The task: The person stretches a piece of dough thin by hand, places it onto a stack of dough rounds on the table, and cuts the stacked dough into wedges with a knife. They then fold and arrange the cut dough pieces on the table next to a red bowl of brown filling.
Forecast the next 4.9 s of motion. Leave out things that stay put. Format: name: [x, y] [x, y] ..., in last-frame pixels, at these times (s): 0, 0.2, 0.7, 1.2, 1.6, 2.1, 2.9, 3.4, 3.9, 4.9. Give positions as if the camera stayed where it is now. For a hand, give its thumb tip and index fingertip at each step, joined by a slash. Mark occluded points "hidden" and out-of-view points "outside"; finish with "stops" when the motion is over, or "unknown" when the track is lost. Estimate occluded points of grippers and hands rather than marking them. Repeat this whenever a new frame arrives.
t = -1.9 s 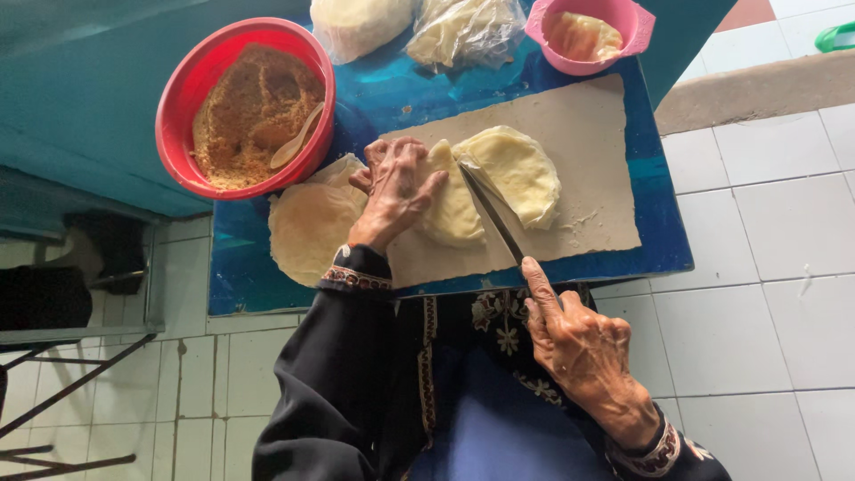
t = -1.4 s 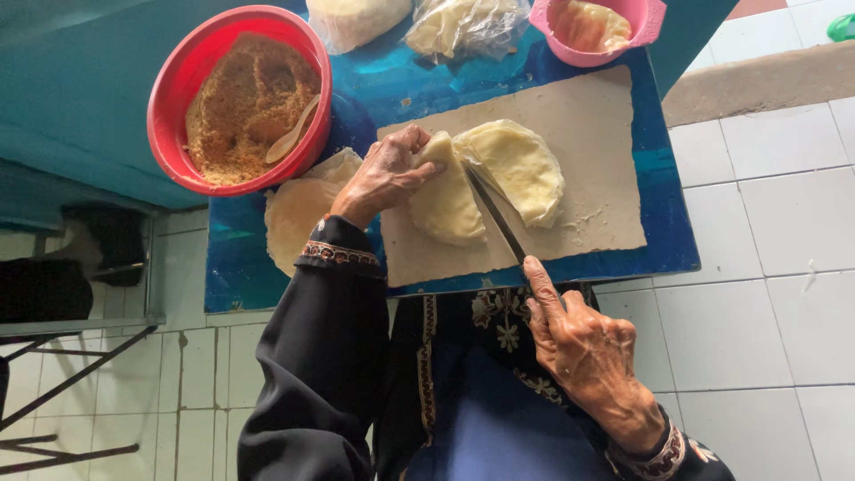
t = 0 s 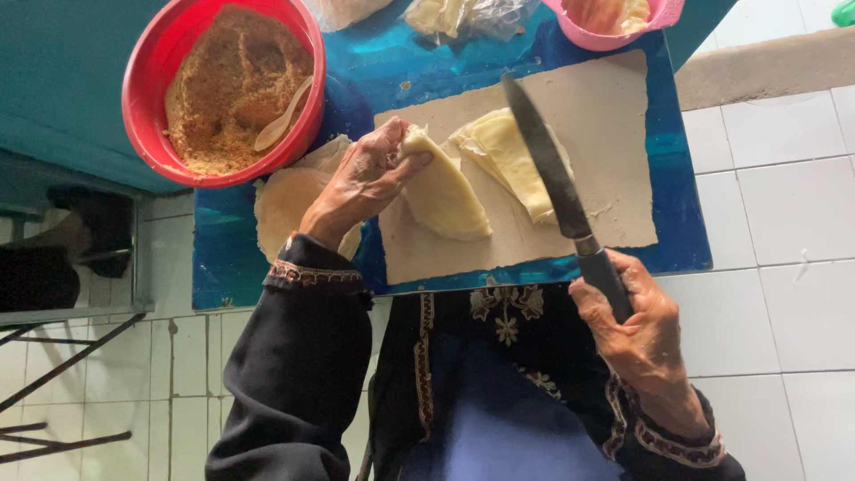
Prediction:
kitchen knife with dark handle: [570, 211] [596, 191] [604, 162] [578, 158] [578, 158] [578, 158] [578, 158] [578, 158] [603, 174] [503, 273]
half stack of dough sheets: [442, 191] [440, 183] [437, 183] [441, 176] [431, 176] [448, 139] [505, 253] [463, 221] [460, 227] [456, 232]
left hand: [430, 157]/[423, 143] [420, 167]/[406, 141] [419, 167]/[421, 146] [417, 151]/[425, 133] [406, 152]/[417, 137] [410, 149]/[413, 132] [473, 281]/[456, 252] [442, 240]/[414, 200] [461, 260]/[440, 227] [410, 300]/[390, 289]
right hand: [571, 285]/[588, 253] [588, 269]/[599, 240] [600, 222]/[631, 202] [531, 218]/[555, 179] [461, 226]/[478, 197] [487, 155]/[495, 114] [541, 229]/[540, 187] [493, 197]/[493, 156] [623, 219]/[629, 169] [531, 324]/[521, 273]

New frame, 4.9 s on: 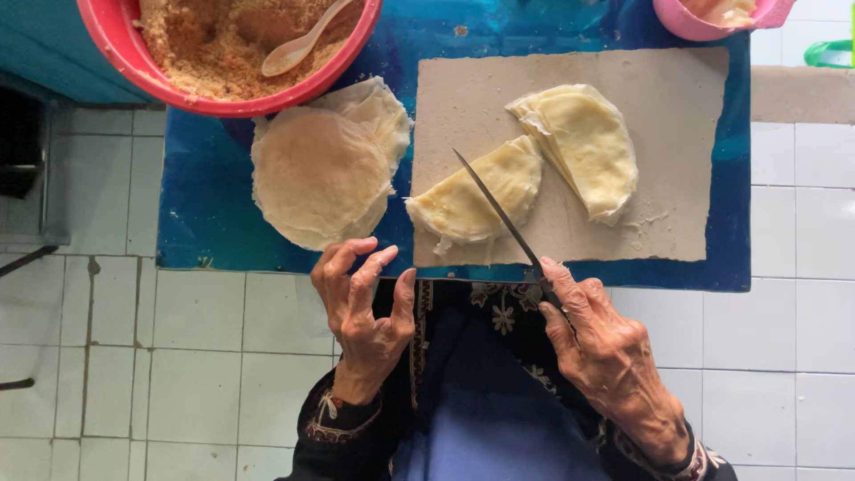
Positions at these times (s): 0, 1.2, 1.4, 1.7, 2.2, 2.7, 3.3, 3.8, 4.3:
kitchen knife with dark handle: [528, 251] [524, 247] [522, 246] [527, 255] [520, 246] [513, 239] [562, 300] [570, 273] [537, 260]
left hand: [412, 268]/[392, 251] [482, 222]/[471, 187] [482, 225]/[473, 192] [481, 228]/[474, 192] [482, 229]/[475, 196] [483, 230]/[471, 196] [483, 228]/[468, 195] [484, 232]/[471, 199] [485, 234]/[472, 202]
right hand: [546, 311]/[550, 254] [541, 310]/[546, 250] [542, 305]/[541, 248] [542, 311]/[543, 253] [538, 301]/[538, 249] [535, 298]/[538, 246] [584, 366]/[586, 316] [589, 335]/[594, 283] [553, 308]/[554, 258]

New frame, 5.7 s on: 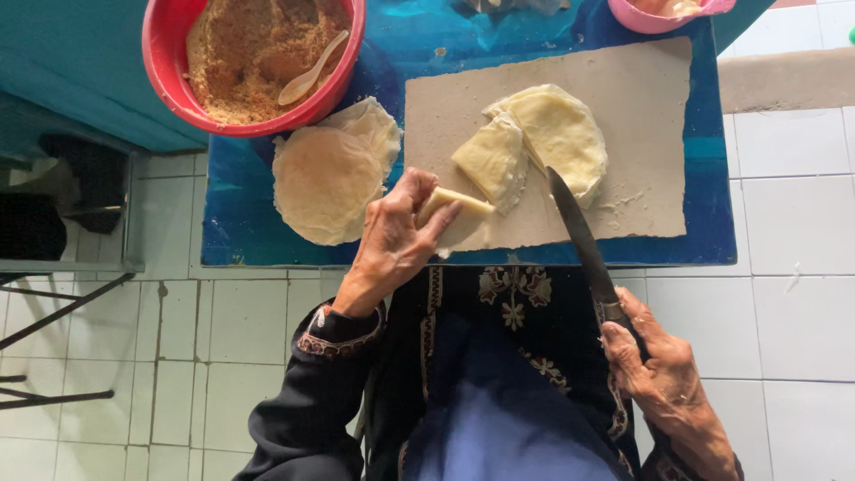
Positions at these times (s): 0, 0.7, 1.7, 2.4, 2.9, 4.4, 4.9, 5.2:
kitchen knife with dark handle: [597, 281] [628, 285] [697, 106] [700, 108] stops
half stack of dough sheets: [457, 216] [498, 158] [496, 159] [500, 160] [500, 162] [440, 85] [411, 96] [411, 96]
left hand: [455, 205]/[437, 186] [487, 152]/[460, 119] [491, 154]/[468, 103] [496, 165]/[475, 133] [506, 174]/[478, 148] [437, 75]/[423, 47] [460, 102]/[449, 48] [533, 123]/[521, 103]
right hand: [608, 330]/[613, 287] [633, 334]/[638, 293] [672, 148]/[687, 108] [674, 149]/[689, 109] stops

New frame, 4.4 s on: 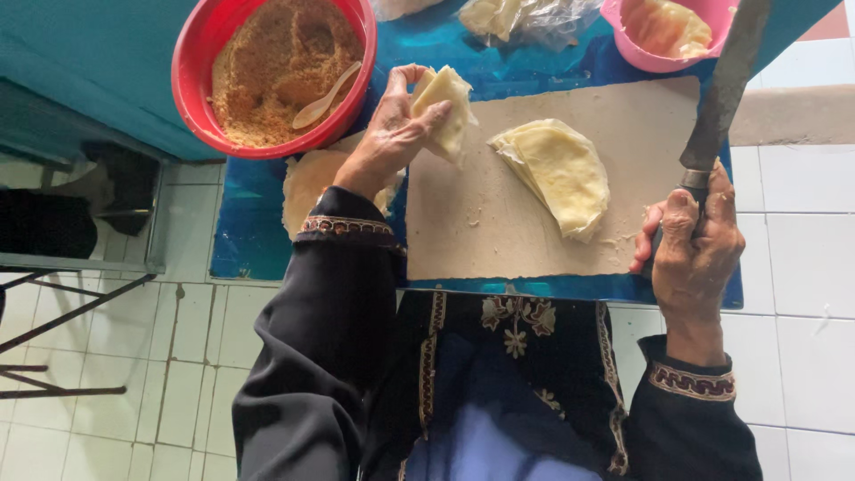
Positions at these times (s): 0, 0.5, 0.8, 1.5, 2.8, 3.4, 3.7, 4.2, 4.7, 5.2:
kitchen knife with dark handle: [703, 147] [704, 151] [701, 152] [700, 155] [600, 176] stops
half stack of dough sheets: [445, 112] [413, 127] stops
half stack of dough sheets: [556, 174] [556, 174] [565, 175] [566, 174] [469, 192] [458, 199] [458, 200] [472, 205] stops
left hand: [443, 103]/[431, 75] [465, 129]/[455, 77] [538, 152]/[526, 132] [534, 150]/[522, 130] [448, 215]/[439, 173] [466, 238]/[443, 174] [460, 224]/[441, 171] [470, 224]/[435, 163] [465, 223]/[430, 161] [461, 221]/[427, 157]
right hand: [678, 188]/[691, 151] [676, 193]/[694, 154] [676, 193]/[695, 153] [673, 194]/[693, 153] [479, 234]/[472, 211] [482, 216]/[473, 196] [481, 212]/[471, 197] [505, 238]/[488, 209] [508, 228]/[496, 209] [558, 224]/[538, 211]

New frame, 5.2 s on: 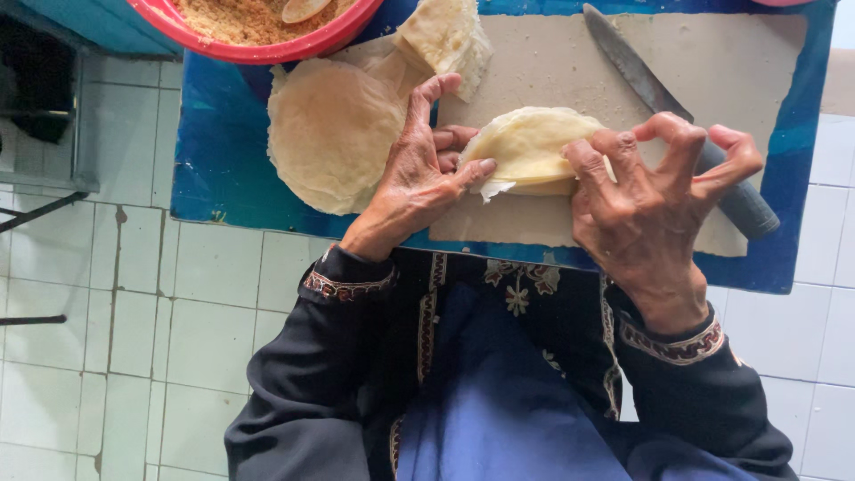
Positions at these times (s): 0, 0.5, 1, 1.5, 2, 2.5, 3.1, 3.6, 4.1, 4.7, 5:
half stack of dough sheets: [530, 148] [531, 160] [532, 160] [545, 203] [560, 222] [550, 276] [504, 339] [494, 320] [507, 272] [558, 284] [571, 186]
left hand: [493, 165]/[456, 78] [485, 171]/[454, 87] [484, 189]/[489, 118] [472, 206]/[519, 190] [535, 274]/[561, 275] [547, 344]/[590, 347] [505, 413]/[561, 414] [530, 390]/[571, 396] [455, 259]/[483, 195] [530, 298]/[537, 251] [523, 208]/[549, 171]
right hand: [612, 180]/[592, 162] [589, 209]/[572, 193] [538, 187]/[557, 94] [563, 205]/[550, 138] [579, 241]/[563, 162] [539, 297]/[543, 226] [501, 374]/[512, 316] [482, 366]/[530, 324] [538, 298]/[553, 266] [590, 301]/[591, 250] [596, 210]/[619, 164]

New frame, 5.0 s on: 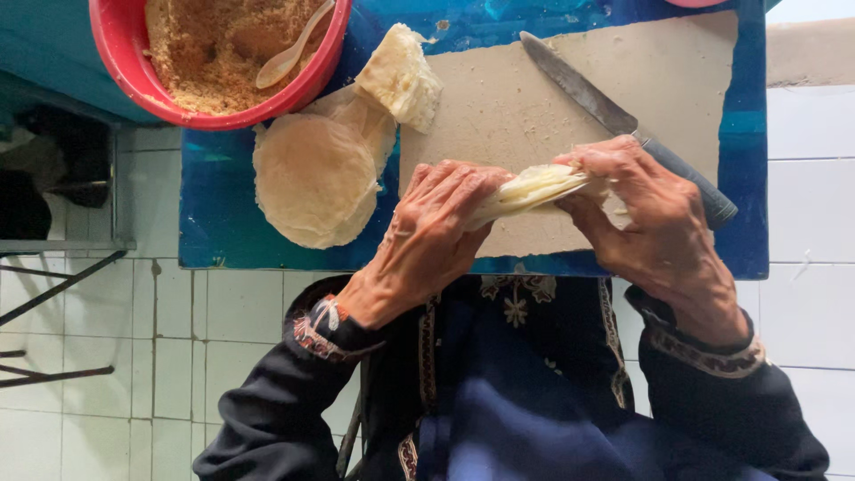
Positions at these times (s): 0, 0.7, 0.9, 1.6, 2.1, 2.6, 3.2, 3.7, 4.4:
kitchen knife with dark handle: [623, 124] [623, 124] [623, 124] [623, 124] [649, 118] [550, 210] [534, 228] [536, 219] [538, 220]
half stack of dough sheets: [526, 192] [493, 153] [490, 154] [495, 155] [504, 152] [497, 158] [500, 155] [507, 152] [508, 154]
left hand: [487, 218]/[502, 182] [469, 178]/[442, 120] [479, 180]/[452, 118] [485, 204]/[472, 170] [489, 211]/[483, 179] [473, 201]/[445, 141] [466, 201]/[454, 150] [489, 192]/[486, 147] [488, 200]/[489, 153]
right hand: [557, 213]/[565, 167] [522, 140]/[530, 95] [513, 133]/[528, 90] [553, 155]/[541, 149] [649, 158]/[656, 127] [564, 252]/[565, 190] [539, 278]/[551, 208] [545, 269]/[547, 205] [551, 267]/[546, 205]

